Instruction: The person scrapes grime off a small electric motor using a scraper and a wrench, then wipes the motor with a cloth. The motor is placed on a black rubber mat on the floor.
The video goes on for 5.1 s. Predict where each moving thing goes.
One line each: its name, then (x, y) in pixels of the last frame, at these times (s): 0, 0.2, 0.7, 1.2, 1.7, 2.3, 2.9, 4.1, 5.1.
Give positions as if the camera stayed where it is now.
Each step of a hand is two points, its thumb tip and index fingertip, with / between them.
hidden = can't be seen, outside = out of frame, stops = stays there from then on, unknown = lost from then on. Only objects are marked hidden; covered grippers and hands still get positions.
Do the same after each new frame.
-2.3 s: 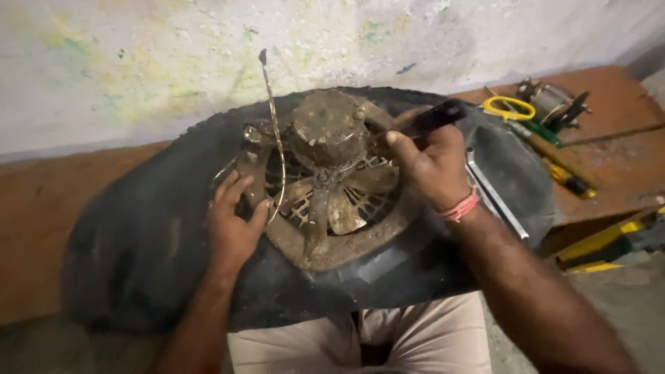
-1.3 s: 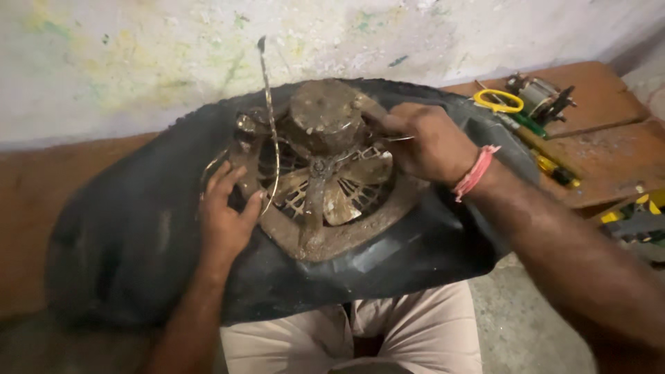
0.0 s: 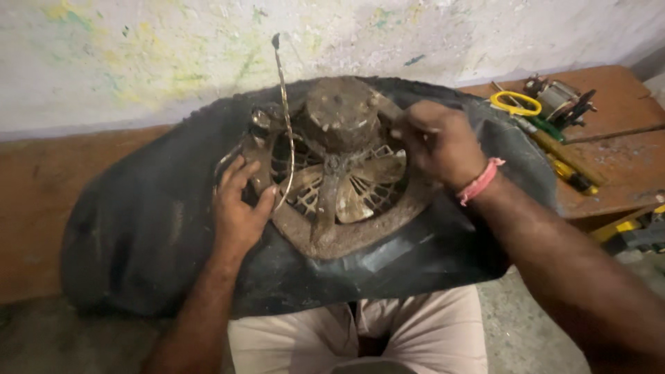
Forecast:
dark flat metal scraper: (407, 133) (408, 137) (422, 145) (403, 120) (399, 97) (449, 98) (419, 106) (419, 130) (417, 133)
right hand: (401, 132)/(403, 130) (404, 140)/(405, 131) (414, 148)/(412, 135) (393, 131)/(391, 123) (393, 120)/(394, 119) (423, 105)/(420, 103) (395, 121)/(393, 116) (405, 129)/(396, 126) (402, 123)/(400, 118)

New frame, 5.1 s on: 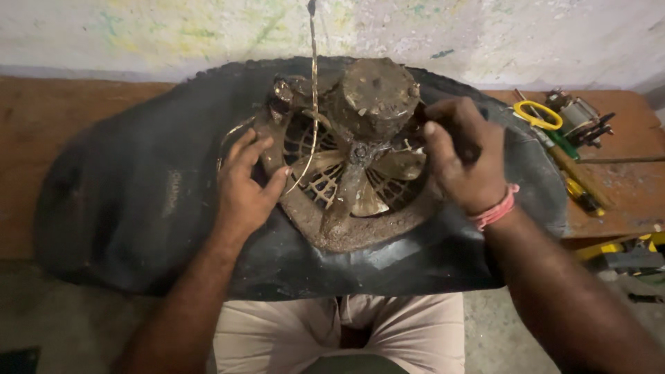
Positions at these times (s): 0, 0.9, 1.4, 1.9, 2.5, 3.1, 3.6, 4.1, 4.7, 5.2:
dark flat metal scraper: (449, 135) (490, 121) (454, 142) (453, 144) (454, 136) (429, 157) (466, 125) (475, 139) (501, 155) (380, 215)
left hand: (285, 171)/(268, 139) (288, 170)/(269, 137) (287, 170)/(268, 138) (287, 170)/(270, 139) (288, 168)/(269, 136) (288, 172)/(271, 139) (287, 173)/(270, 141) (285, 171)/(269, 139) (271, 153)/(257, 128) (362, 217)/(377, 169)
right hand: (436, 122)/(432, 115) (464, 119)/(455, 110) (444, 140)/(434, 127) (441, 142)/(434, 129) (444, 144)/(437, 121) (437, 171)/(429, 146) (459, 132)/(459, 109) (466, 146)/(462, 120) (475, 158)/(473, 139) (375, 235)/(384, 207)

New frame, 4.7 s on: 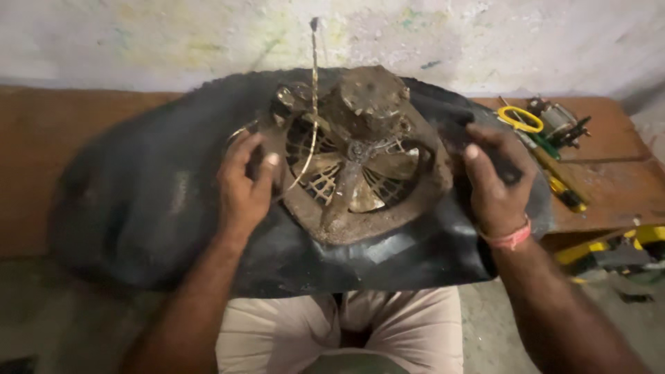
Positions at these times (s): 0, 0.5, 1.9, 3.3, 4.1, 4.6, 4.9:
dark flat metal scraper: (486, 154) (377, 209) (298, 127) (319, 145) (334, 171) (315, 193) (342, 172)
left hand: (274, 157)/(260, 134) (360, 213)/(373, 168) (333, 138)/(325, 144) (346, 140)/(348, 139) (348, 160)/(358, 149) (336, 181)/(342, 174) (361, 159)/(366, 146)
right hand: (463, 157)/(460, 140) (372, 227)/(380, 200) (418, 162)/(432, 143) stops

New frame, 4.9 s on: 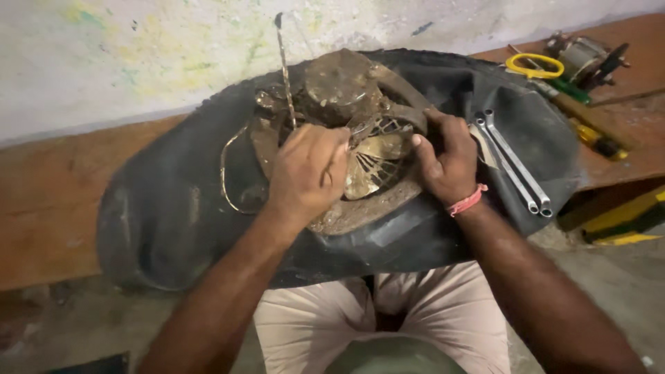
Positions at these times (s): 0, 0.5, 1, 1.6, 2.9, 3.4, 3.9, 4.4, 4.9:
dark flat metal scraper: (328, 164) (316, 166) (314, 163) (314, 166) (313, 183) (292, 170) (284, 183) (289, 150) (320, 140)
left hand: (346, 148)/(347, 134) (329, 152)/(331, 139) (327, 152)/(331, 139) (329, 150)/(332, 138) (324, 166)/(324, 158) (311, 153)/(307, 140) (303, 168)/(310, 155) (304, 152)/(311, 131) (317, 145)/(328, 128)

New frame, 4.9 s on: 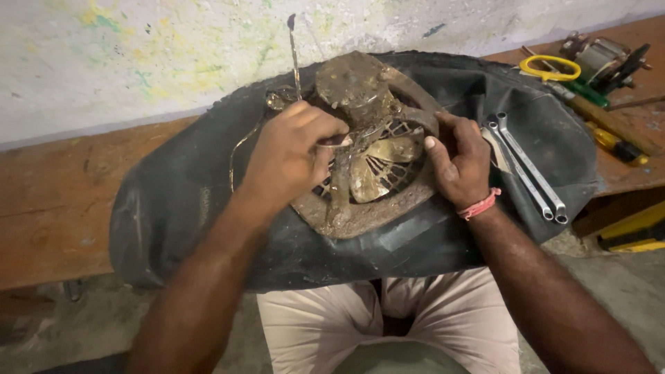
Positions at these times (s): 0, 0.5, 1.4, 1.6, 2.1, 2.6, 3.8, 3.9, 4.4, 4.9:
dark flat metal scraper: (330, 142) (332, 147) (327, 136) (328, 134) (325, 128) (317, 109) (321, 170) (300, 157) (332, 182) (326, 168)
left hand: (327, 147)/(338, 131) (328, 145)/(345, 134) (333, 142)/(335, 137) (332, 136)/(340, 127) (331, 129)/(337, 126) (333, 122)/(332, 112) (328, 170)/(343, 157) (319, 152)/(324, 141) (320, 185)/(334, 169) (319, 165)/(336, 150)

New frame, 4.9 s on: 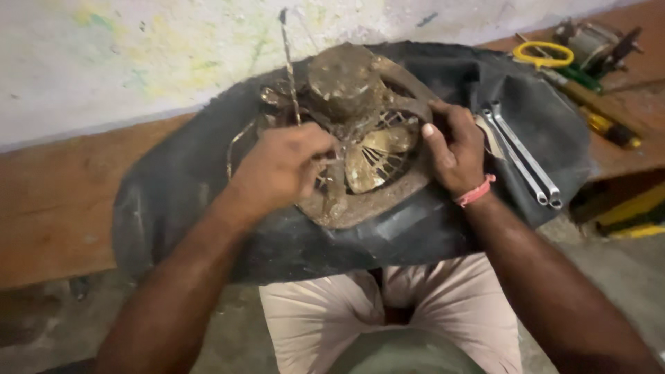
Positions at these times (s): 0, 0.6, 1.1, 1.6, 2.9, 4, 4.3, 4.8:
dark flat metal scraper: (323, 159) (343, 155) (321, 135) (409, 116) (387, 175) (383, 181) (378, 167) (385, 188)
left hand: (316, 156)/(332, 141) (334, 153)/(339, 147) (337, 125)/(328, 107) (360, 165)/(355, 145) (276, 133)/(250, 107) (274, 135)/(262, 122) stops
right hand: (426, 128)/(433, 105) (428, 127)/(433, 107) (363, 169)/(372, 124) (385, 131)/(390, 105) (371, 164)/(366, 151) (377, 170)/(376, 158) (367, 160)/(361, 145) (373, 177)/(368, 164)

